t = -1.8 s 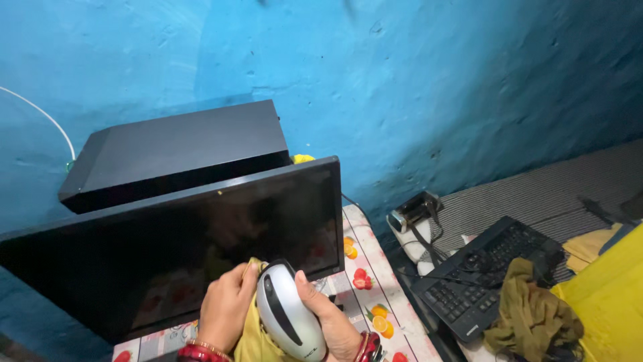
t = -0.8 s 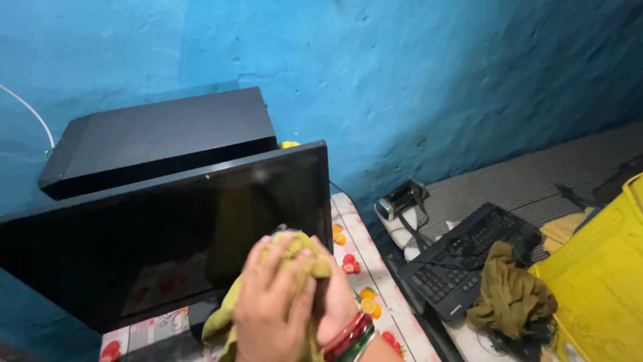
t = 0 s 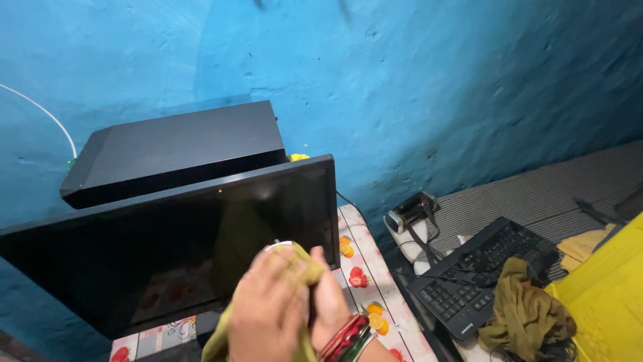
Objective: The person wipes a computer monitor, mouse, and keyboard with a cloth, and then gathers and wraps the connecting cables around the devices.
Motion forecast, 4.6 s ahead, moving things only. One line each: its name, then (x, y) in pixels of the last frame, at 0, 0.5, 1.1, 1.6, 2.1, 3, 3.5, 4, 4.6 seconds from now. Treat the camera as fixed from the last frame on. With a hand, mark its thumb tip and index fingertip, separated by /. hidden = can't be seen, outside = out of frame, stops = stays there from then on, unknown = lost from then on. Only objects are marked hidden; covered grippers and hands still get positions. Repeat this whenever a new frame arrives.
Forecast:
silver and black wired mouse: (280, 245) (288, 268) (298, 300) (286, 274) (299, 252) (306, 288) (322, 329) (315, 318) (289, 252)
yellow-green wiping cloth: (281, 292) (280, 311) (276, 321) (276, 288) (293, 291) (248, 294) (301, 279) (297, 297) (285, 323)
left hand: (301, 292)/(300, 269) (282, 236)/(284, 233) (273, 249)/(282, 241) (259, 252)/(253, 228) (307, 308)/(300, 277) (222, 267)/(227, 261) (312, 284)/(307, 249) (290, 251)/(286, 221) (302, 302)/(301, 272)
right hand: (316, 248)/(278, 255) (321, 247)/(265, 251) (317, 253)/(270, 265) (307, 257)/(288, 255) (319, 264)/(296, 260) (331, 251)/(288, 257) (323, 257)/(290, 252) (323, 262)/(291, 259) (317, 254)/(284, 258)

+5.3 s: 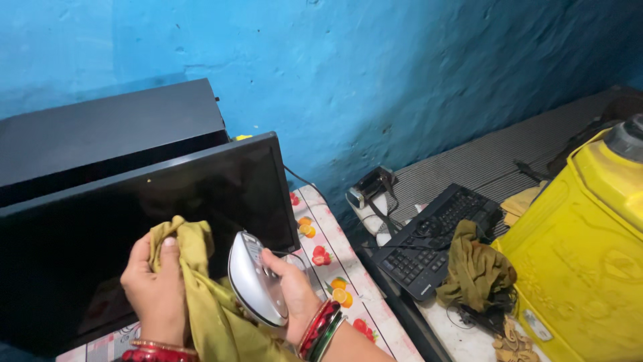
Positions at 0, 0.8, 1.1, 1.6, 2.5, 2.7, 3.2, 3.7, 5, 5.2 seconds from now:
silver and black wired mouse: (254, 280) (265, 241) (268, 262) (259, 274) (270, 288) (252, 244) (274, 302) (263, 303) (269, 314) (278, 318)
yellow-green wiping cloth: (206, 302) (259, 293) (227, 286) (178, 285) (230, 298) (254, 319) (250, 341) (237, 319) (240, 322) (243, 324)
left hand: (170, 237)/(169, 226) (282, 309)/(295, 292) (222, 295)/(230, 269) (160, 251)/(144, 230) (245, 266)/(249, 239) (292, 308)/(300, 274) (247, 234)/(248, 224) (231, 250)/(233, 245) (238, 299)/(241, 273) (240, 291)/(243, 267)
right hand: (264, 251)/(240, 266) (286, 225)/(254, 261) (279, 228)/(240, 248) (277, 234)/(236, 239) (275, 240)/(246, 246) (300, 227)/(250, 242) (288, 226)/(226, 249) (267, 239)/(223, 264) (255, 295)/(251, 286) (248, 282)/(252, 293)

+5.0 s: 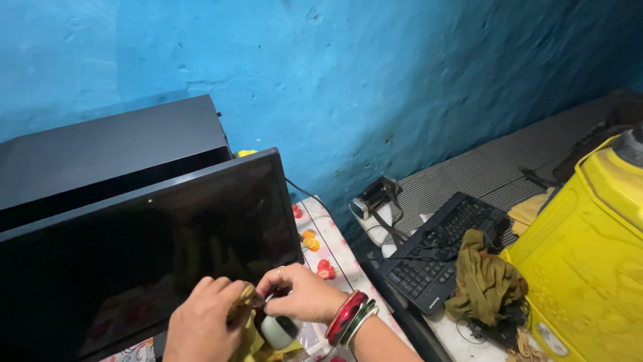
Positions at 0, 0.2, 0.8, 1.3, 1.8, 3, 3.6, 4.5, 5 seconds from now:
silver and black wired mouse: (276, 329) (285, 333) (304, 326) (290, 334) (328, 340) hidden (320, 348) stops
yellow-green wiping cloth: (247, 337) (251, 340) (196, 345) (217, 338) (229, 346) (235, 360) outside outside outside
left hand: (245, 314)/(248, 287) (247, 306)/(250, 282) (140, 315)/(127, 297) (195, 280)/(190, 268) (207, 295)/(204, 285) (204, 309)/(206, 303) (156, 325)/(151, 312) (221, 306)/(225, 298) (164, 296)/(163, 295)
right hand: (262, 309)/(258, 300) (255, 296)/(259, 308) (258, 290)/(281, 308) (250, 300)/(269, 310) (259, 284)/(275, 291) (247, 311)/(243, 277) (276, 264)/(281, 272) (245, 304)/(249, 312) (257, 296)/(265, 256)

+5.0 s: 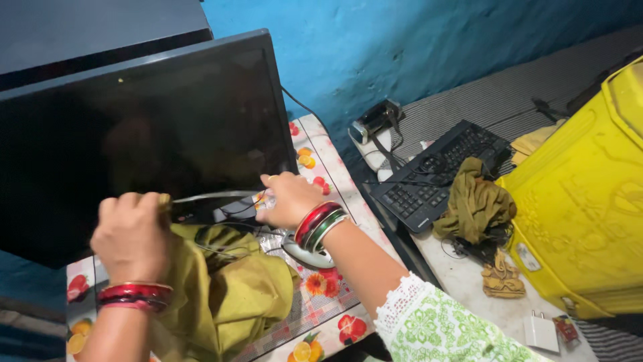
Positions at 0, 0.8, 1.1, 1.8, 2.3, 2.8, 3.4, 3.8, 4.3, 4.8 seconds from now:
yellow-green wiping cloth: (221, 292) (223, 275) (242, 267) (235, 264) (234, 260) (224, 256) (203, 232) (202, 218) (199, 239) (213, 213)
left hand: (161, 204)/(159, 203) (191, 218)/(193, 206) (200, 206)/(200, 199) (211, 204)/(211, 203) (207, 201)/(208, 192) (151, 215)/(141, 201) (175, 205)/(164, 192) (203, 211)/(198, 201) (164, 213)/(158, 213) (236, 220)/(237, 213)
right hand: (253, 211)/(262, 174) (261, 227)/(268, 181) (247, 189)/(247, 197) (231, 245)/(237, 218) (235, 206)/(234, 206) (290, 192)/(278, 166) (255, 172)/(254, 185) (236, 192)/(237, 199) (256, 177)/(251, 193) (242, 192)/(238, 207)

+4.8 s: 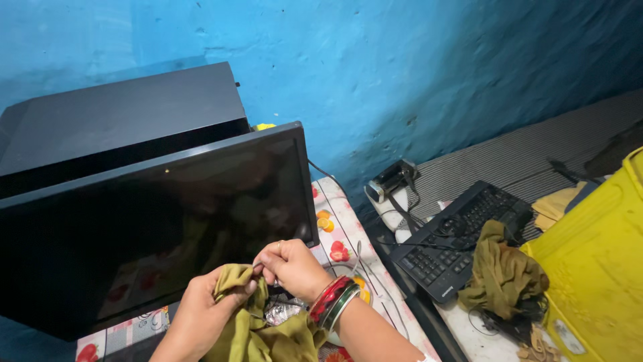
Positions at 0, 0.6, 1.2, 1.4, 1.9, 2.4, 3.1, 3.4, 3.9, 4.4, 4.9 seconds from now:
silver and black wired mouse: (335, 330) (335, 330) (348, 323) (349, 321) (325, 297) (274, 276) (296, 248) (276, 239) (278, 232) (278, 270) (251, 322)
yellow-green wiping cloth: (251, 324) (242, 342) outside stops
left hand: (254, 286)/(254, 277) (195, 312)/(184, 293) (328, 345)/(340, 292) (322, 340)/(340, 295) (309, 323)/(297, 272) (283, 274)/(248, 265) (226, 266)/(244, 278) (217, 233)/(235, 250) (286, 293)/(281, 277) (272, 306)/(262, 307) (262, 250)/(242, 249)
right hand: (261, 255)/(256, 270) (316, 236)/(310, 248) (344, 265)/(339, 272) (346, 263)/(339, 268) (322, 272)/(316, 271) (288, 258)/(271, 263) (316, 216)/(304, 220) (296, 216)/(282, 223) (270, 230)/(266, 212) (271, 270)/(260, 241) (247, 290)/(235, 287)

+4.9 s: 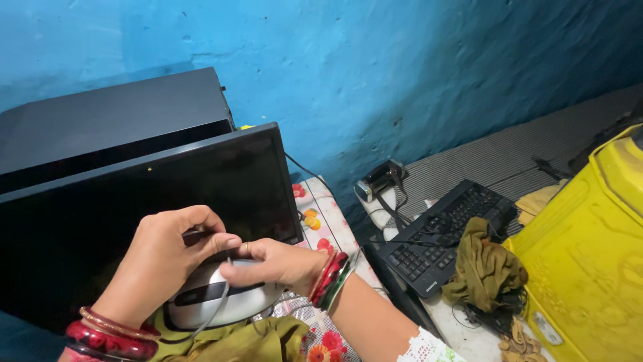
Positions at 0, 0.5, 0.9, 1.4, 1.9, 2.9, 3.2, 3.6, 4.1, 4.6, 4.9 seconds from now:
silver and black wired mouse: (221, 296) (220, 273) (245, 230) (277, 226) (236, 286) (254, 243) (280, 220) (263, 249) (248, 280) (255, 243) (277, 231)
left hand: (239, 237)/(221, 237) (206, 237)/(210, 242) (248, 284)/(252, 281) (244, 312)/(232, 309) (233, 241)/(231, 243) (256, 264)/(262, 259) (267, 303)/(270, 315) (247, 283)/(242, 275) (251, 242)/(240, 236) (248, 260)/(257, 261) (245, 297)/(253, 303)
right hand: (226, 275)/(216, 273) (233, 264)/(217, 244) (249, 222)/(241, 213) (263, 232)/(275, 204) (243, 269)/(229, 266) (268, 214)/(252, 214) (287, 203)/(278, 201) (254, 242)/(267, 228) (258, 245)/(248, 261) (273, 213)/(258, 211) (286, 208)/(278, 217)

